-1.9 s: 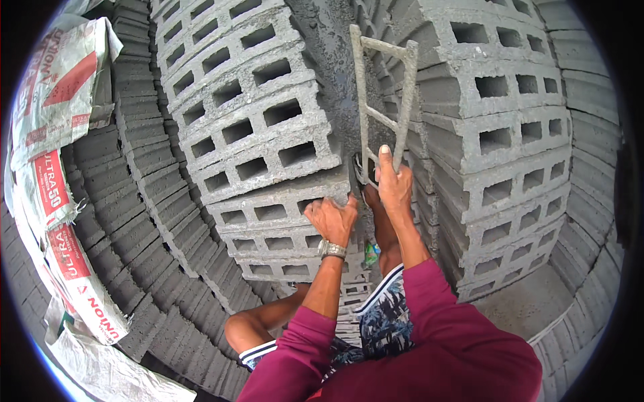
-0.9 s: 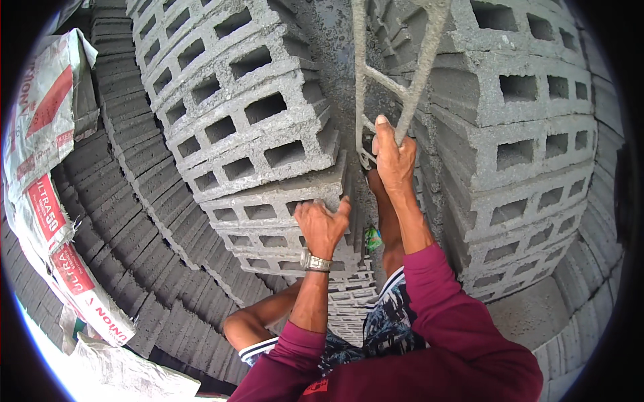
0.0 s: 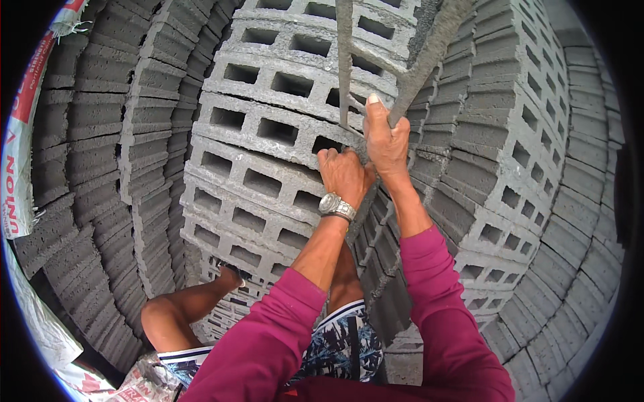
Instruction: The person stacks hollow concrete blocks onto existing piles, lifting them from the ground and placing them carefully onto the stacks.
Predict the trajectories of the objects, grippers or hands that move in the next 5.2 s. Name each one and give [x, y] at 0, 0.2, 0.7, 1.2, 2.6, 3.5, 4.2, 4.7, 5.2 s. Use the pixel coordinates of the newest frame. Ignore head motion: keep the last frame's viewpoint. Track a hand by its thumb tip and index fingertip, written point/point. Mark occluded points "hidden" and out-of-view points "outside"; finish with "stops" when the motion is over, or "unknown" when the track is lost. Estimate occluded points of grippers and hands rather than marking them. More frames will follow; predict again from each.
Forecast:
ladder-shaped metal frame tool: [377, 55] [411, 65] [451, 144] [400, 117] [415, 5] outside outside outside outside
left hand: [371, 167]/[356, 166] [359, 176]/[345, 174] [344, 176]/[320, 181] [334, 186]/[304, 189] [383, 124]/[366, 119] [392, 116]/[380, 117] [395, 116]/[379, 111] [396, 115]/[380, 114] [386, 123]/[367, 118]
right hand: [375, 100]/[374, 130] [397, 102]/[390, 135] [433, 156]/[414, 173] [392, 141]/[377, 156] [400, 22]/[388, 51] [298, 7]/[304, 37] [262, 3]/[270, 30] outside outside/[400, 27]

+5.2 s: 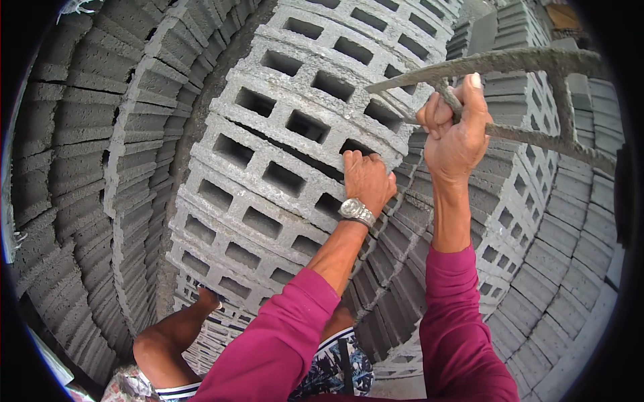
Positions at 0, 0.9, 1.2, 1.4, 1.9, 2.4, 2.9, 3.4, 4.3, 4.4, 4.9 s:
ladder-shaped metal frame tool: [508, 98] [525, 149] [503, 209] [451, 188] [418, 146] [417, 141] [437, 164] [423, 181] [475, 63] [473, 69] [498, 173]
hollow concrete block: [307, 127] [302, 124] [297, 132] [287, 126] [292, 129] [294, 130] [308, 131] stops
hollow concrete block: [333, 86] [333, 86] [333, 86] [333, 86] [333, 86] [333, 86] [333, 86] [313, 86] [328, 89] [322, 88] [321, 94]
left hand: [392, 174]/[374, 166] [386, 173]/[369, 168] [377, 185]/[359, 179] [366, 178]/[345, 175] [361, 177]/[337, 180] [360, 180]/[336, 181] [387, 164]/[363, 156] [393, 135]/[371, 130] [407, 140]/[393, 136] [403, 139]/[390, 135] [394, 151]/[379, 149]
right hand: [473, 76]/[454, 117] [534, 155]/[509, 188] [472, 211]/[453, 227] [444, 205]/[422, 218] [420, 168]/[401, 176] [419, 163]/[401, 170] [436, 181]/[414, 190] [418, 198]/[397, 210] [457, 91]/[445, 109] [452, 91]/[438, 110] [479, 158]/[457, 171]

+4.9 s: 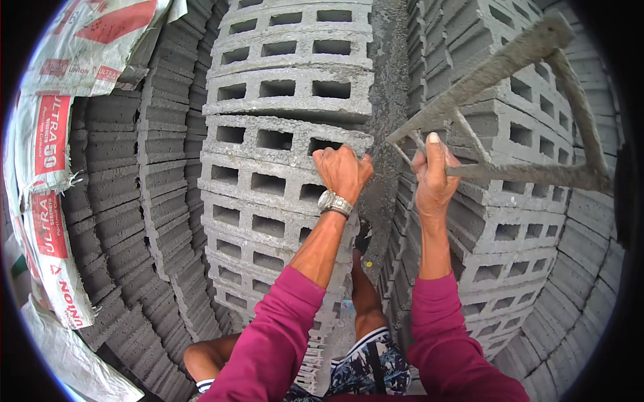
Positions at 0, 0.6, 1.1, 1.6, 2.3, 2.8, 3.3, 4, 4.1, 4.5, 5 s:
ladder-shaped metal frame tool: [478, 136] [450, 98] [415, 81] [319, 58] stops
hollow concrete block: [252, 307] [252, 307] [252, 307] [252, 307] [266, 300] [281, 324] outside outside [470, 399] [470, 401] outside
left hand: [363, 158]/[348, 163] [341, 155]/[320, 166] [354, 157]/[330, 160] [225, 283]/[219, 272] [237, 287]/[228, 273] [231, 326]/[222, 325] outside outside outside outside [297, 342]/[296, 330]
right hand: [433, 136]/[417, 160] [434, 121]/[415, 136] [416, 134]/[411, 151] [331, 128]/[346, 106] [286, 310]/[308, 314] [298, 328]/[312, 328] outside [474, 399]/[482, 397] [475, 397]/[483, 395] [477, 398]/[486, 395] outside/[484, 392]

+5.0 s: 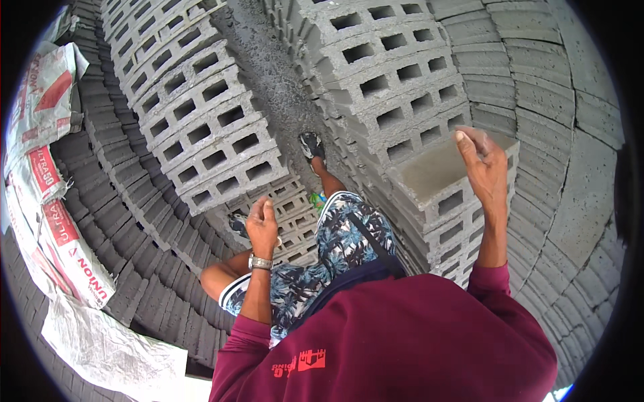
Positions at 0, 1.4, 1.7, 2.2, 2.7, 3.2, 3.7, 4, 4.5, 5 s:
hollow concrete block: [227, 185] [284, 235] [347, 199] [448, 144] [464, 143] stops
hollow concrete block: [214, 160] [214, 160] [214, 160] [214, 160] [214, 160] [214, 160] [226, 164] [242, 163] [270, 169] [458, 104]
left hand: [270, 203]/[268, 199] [244, 297]/[238, 300] [287, 273]/[273, 274] [412, 172]/[388, 190] [324, 179]/[315, 173] [176, 186]/[173, 189] [193, 182]/[191, 186] [213, 199]/[209, 212] [197, 253]/[192, 250] [370, 143]/[352, 158]
right hand: [454, 142]/[456, 137] [300, 233]/[317, 224] [390, 205]/[409, 191] [479, 149]/[490, 153] [499, 134]/[508, 131] [239, 162]/[260, 153] [230, 158]/[251, 155] [265, 158]/[280, 151] [293, 170]/[317, 157] [464, 108]/[476, 112]

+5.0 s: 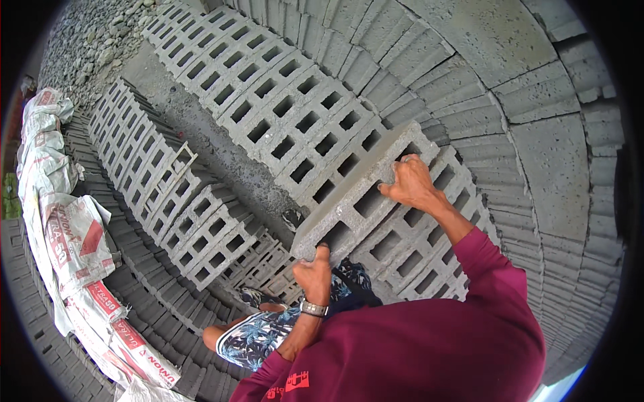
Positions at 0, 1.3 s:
hollow concrete block: [366, 197] [346, 188]
left hand: [321, 249]/[317, 260] [190, 288]/[191, 291]
right hand: [384, 186]/[399, 180] [269, 220]/[277, 210]

